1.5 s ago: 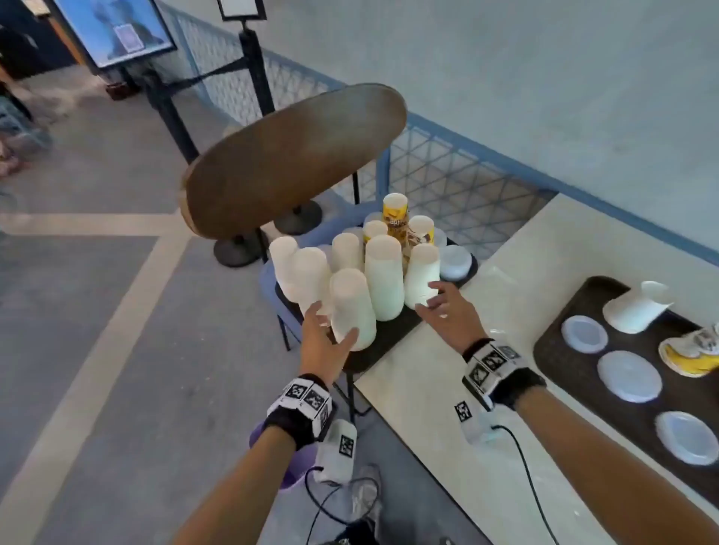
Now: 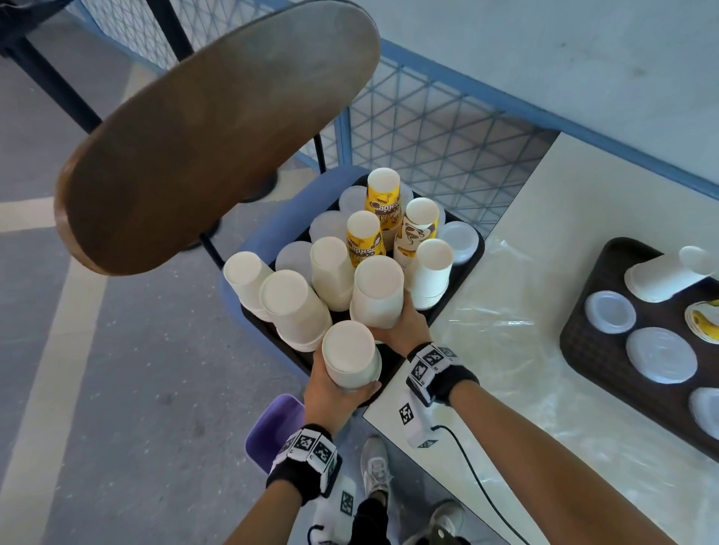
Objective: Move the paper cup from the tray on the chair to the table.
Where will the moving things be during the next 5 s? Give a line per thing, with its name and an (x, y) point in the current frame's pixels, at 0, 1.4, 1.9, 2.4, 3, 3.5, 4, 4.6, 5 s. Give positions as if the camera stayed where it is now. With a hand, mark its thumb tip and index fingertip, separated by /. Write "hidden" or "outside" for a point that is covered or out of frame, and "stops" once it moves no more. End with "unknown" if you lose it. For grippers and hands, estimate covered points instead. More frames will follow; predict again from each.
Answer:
wide white paper cup stack: (351, 354) (464, 333) (551, 227) stops
tall white paper cup stack: (377, 292) (581, 309) (634, 211) (615, 210) (609, 216) stops
wide white paper cup stack: (295, 310) (295, 310) (295, 310) (295, 310) (295, 310) (296, 309) (333, 325) (348, 327) (451, 293)
narrow white paper cup stack: (429, 273) (429, 273) (429, 273) (429, 273) (429, 273) (427, 272) (403, 300) (412, 300) (563, 292)
left hand: (379, 385)/(335, 342) (487, 383)/(456, 337) (559, 266)/(517, 228) (551, 268)/(511, 230) (411, 335)/(407, 318) (318, 328)/(267, 314) (357, 348)/(309, 316) (378, 354)/(328, 322) (479, 330)/(437, 299)
right hand: (358, 327)/(393, 286) (517, 327)/(543, 310) (580, 237)/(617, 233) (567, 238)/(605, 232) (451, 313)/(475, 281) (406, 290)/(444, 259) (387, 322)/(421, 284) (389, 325)/(420, 287) (522, 304)/(570, 290)

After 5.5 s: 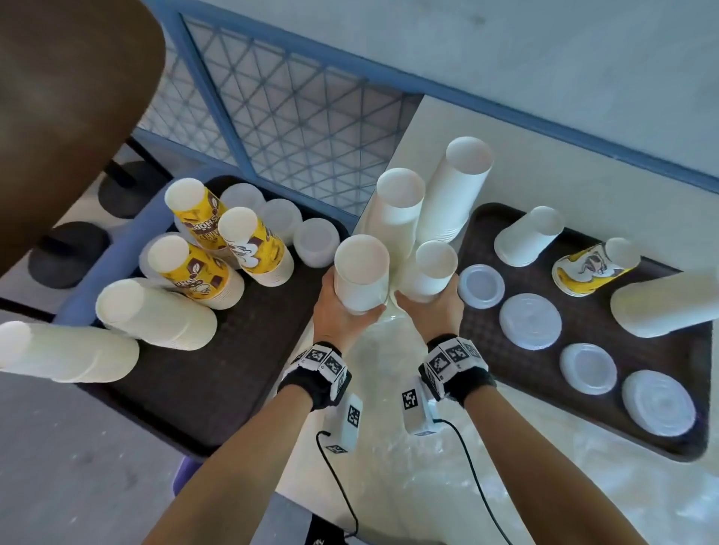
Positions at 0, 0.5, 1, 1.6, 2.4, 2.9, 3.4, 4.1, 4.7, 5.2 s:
short white paper cup stack: (67, 352) (67, 352) (67, 352) (96, 360) (179, 368) (170, 367) (332, 339) (352, 337) stops
white paper cup stack: (156, 314) (156, 314) (150, 316) (167, 332) (229, 332) (282, 335) (413, 333) stops
short yellow printed cup stack: (195, 271) (195, 271) (195, 271) (195, 271) (195, 271) (195, 271) (195, 271) (195, 271) (187, 267) (183, 306)
yellow and white cartoon cup stack: (255, 245) (255, 245) (255, 245) (255, 245) (255, 245) (255, 245) (255, 245) (255, 245) (249, 238) (246, 266)
left hand: (385, 306)/(339, 268) (334, 339)/(299, 306) (82, 373)/(11, 386) (111, 364)/(58, 350) (214, 386)/(166, 356) (210, 380)/(163, 358) (358, 364)/(324, 324) (311, 371)/(286, 326) (203, 272)/(156, 238) (199, 312)/(164, 279)
right hand: (396, 290)/(436, 270) (385, 346)/(404, 326) (133, 350)/(162, 284) (142, 353)/(171, 294) (208, 365)/(246, 312) (254, 368)/(289, 324) (385, 349)/(427, 313) (343, 417)/(353, 403) (224, 250)/(283, 211) (218, 279)/(255, 248)

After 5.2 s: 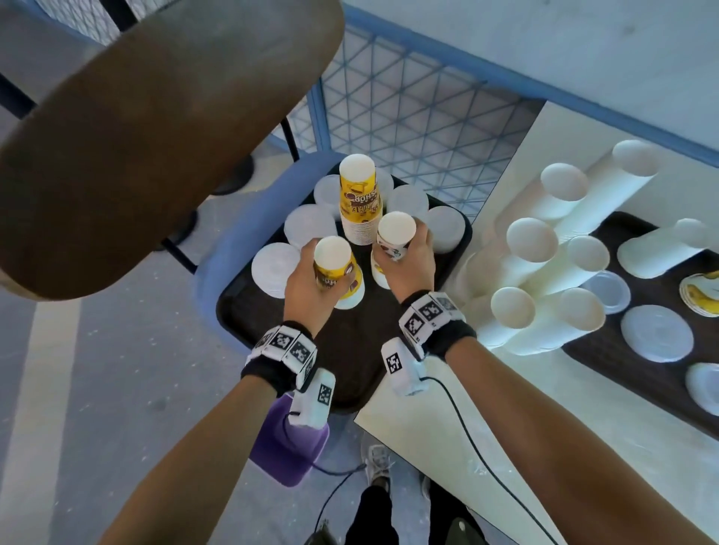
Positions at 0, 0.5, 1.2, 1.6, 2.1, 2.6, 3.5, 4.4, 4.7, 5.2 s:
short yellow printed cup stack: (337, 269) (325, 315) (323, 317) (463, 376) (548, 383) stops
yellow and white cartoon cup stack: (393, 240) (376, 299) (393, 317) (548, 402) (596, 399) (604, 403) stops
tall yellow printed cup stack: (359, 199) (359, 199) (359, 199) (359, 199) (359, 199) (359, 199) (370, 211) (371, 294) (426, 330) (483, 374)
left hand: (355, 275)/(326, 242) (351, 333)/(313, 291) (348, 342)/(315, 307) (476, 410)/(450, 362) (542, 407)/(517, 351) (462, 399)/(458, 363) (387, 205)/(354, 184) (394, 324)/(360, 291) (449, 369)/(420, 331) (483, 406)/(469, 358)
right hand: (372, 248)/(404, 225) (351, 317)/(385, 277) (365, 341)/(397, 303) (502, 408)/(531, 394) (552, 399)/(597, 391) (577, 494)/(635, 456) (590, 529)/(619, 522) outside/(643, 515) stops

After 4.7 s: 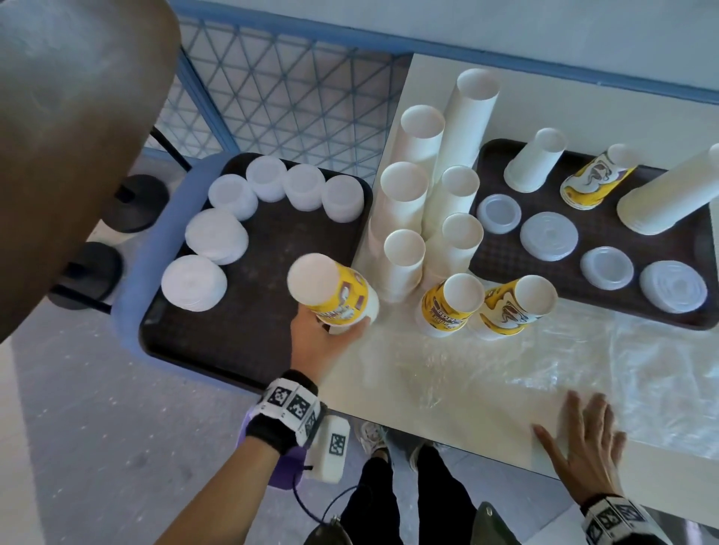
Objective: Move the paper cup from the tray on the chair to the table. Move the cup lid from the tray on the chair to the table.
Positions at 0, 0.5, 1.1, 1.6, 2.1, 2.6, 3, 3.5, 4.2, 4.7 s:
tall yellow printed cup stack: (333, 291) (394, 315) (399, 310) stops
stack of large white lids: (193, 282) (193, 282) (193, 282) (193, 282) (196, 278) (201, 286) (202, 310) (209, 311) (206, 310) (190, 305)
stack of large white lids: (216, 236) (216, 236) (216, 236) (216, 236) (212, 233) (220, 241) (237, 261) (250, 273) (249, 275) (248, 265)
left hand: (366, 320)/(339, 296) (412, 345)/(386, 306) (394, 363)/(365, 307) (240, 332)/(218, 305) (207, 293)/(174, 261) (213, 302)/(180, 267) (213, 330)/(183, 279) (222, 334)/(193, 282) (220, 332)/(189, 283) (204, 325)/(167, 278)
right hand: (542, 428)/(570, 392) (539, 426)/(568, 391) (550, 429)/(573, 402) (340, 406)/(328, 401) (203, 251)/(203, 224) (202, 253)/(187, 218) (211, 276)/(199, 233) (239, 302)/(225, 247) (236, 303)/(228, 249) (227, 297)/(228, 240)

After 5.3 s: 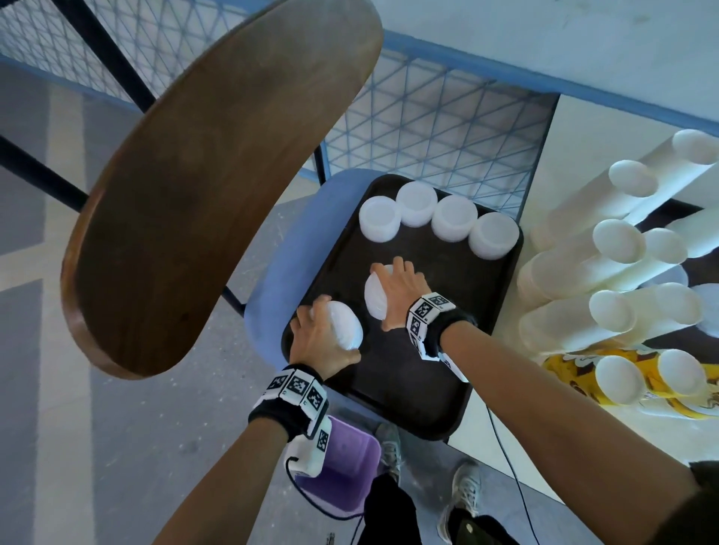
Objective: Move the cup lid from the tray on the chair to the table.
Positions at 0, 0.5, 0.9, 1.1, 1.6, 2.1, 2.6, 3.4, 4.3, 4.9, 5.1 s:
stack of large white lids: (342, 326) (337, 327) (338, 326) (338, 313) (464, 159) outside outside outside outside stops
stack of large white lids: (380, 292) (381, 293) (382, 291) (381, 278) (610, 163) outside outside outside outside stops
left hand: (359, 356)/(326, 298) (355, 356)/(323, 298) (355, 356)/(325, 298) (354, 343)/(325, 285) (507, 213)/(439, 113) outside outside outside (462, 227)/(444, 202) (385, 234)/(374, 199) (393, 230)/(380, 197)
right hand: (383, 328)/(375, 270) (384, 326)/(376, 269) (385, 325)/(377, 269) (384, 317)/(377, 257) (583, 237)/(618, 106) outside outside outside (495, 233)/(498, 216) (406, 214)/(416, 179) (405, 214)/(413, 181)

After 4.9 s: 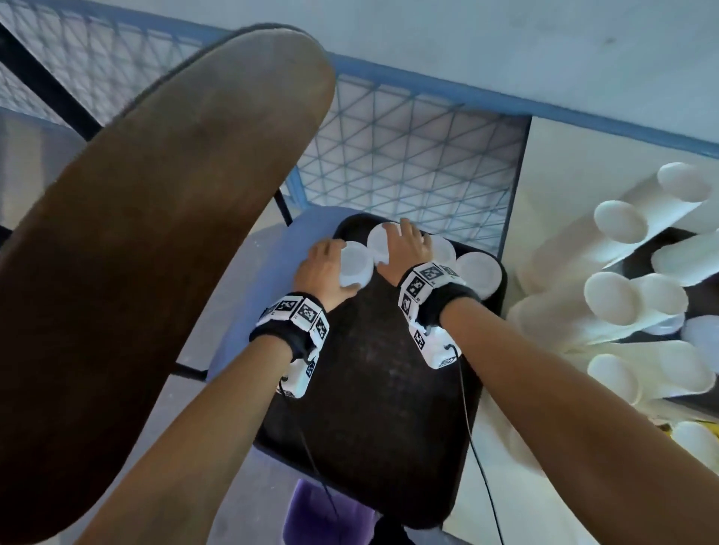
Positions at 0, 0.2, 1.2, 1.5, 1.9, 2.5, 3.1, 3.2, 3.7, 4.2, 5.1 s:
stack of small white lids: (353, 264) (358, 263) (331, 390) (332, 393) (333, 397) (358, 302) outside outside outside outside outside
stack of small white lids: (383, 242) (382, 243) (363, 368) (362, 369) (361, 374) (405, 278) outside outside outside outside hidden
left hand: (357, 286)/(343, 248) (366, 280)/(350, 244) (342, 422)/(326, 360) (341, 428)/(325, 368) (347, 432)/(326, 374) (382, 352)/(350, 269) outside outside outside outside outside
right hand: (379, 262)/(387, 222) (378, 261)/(385, 223) (357, 408)/(360, 343) (360, 406)/(363, 346) (358, 411)/(362, 350) (406, 349)/(435, 248) outside outside outside outside outside

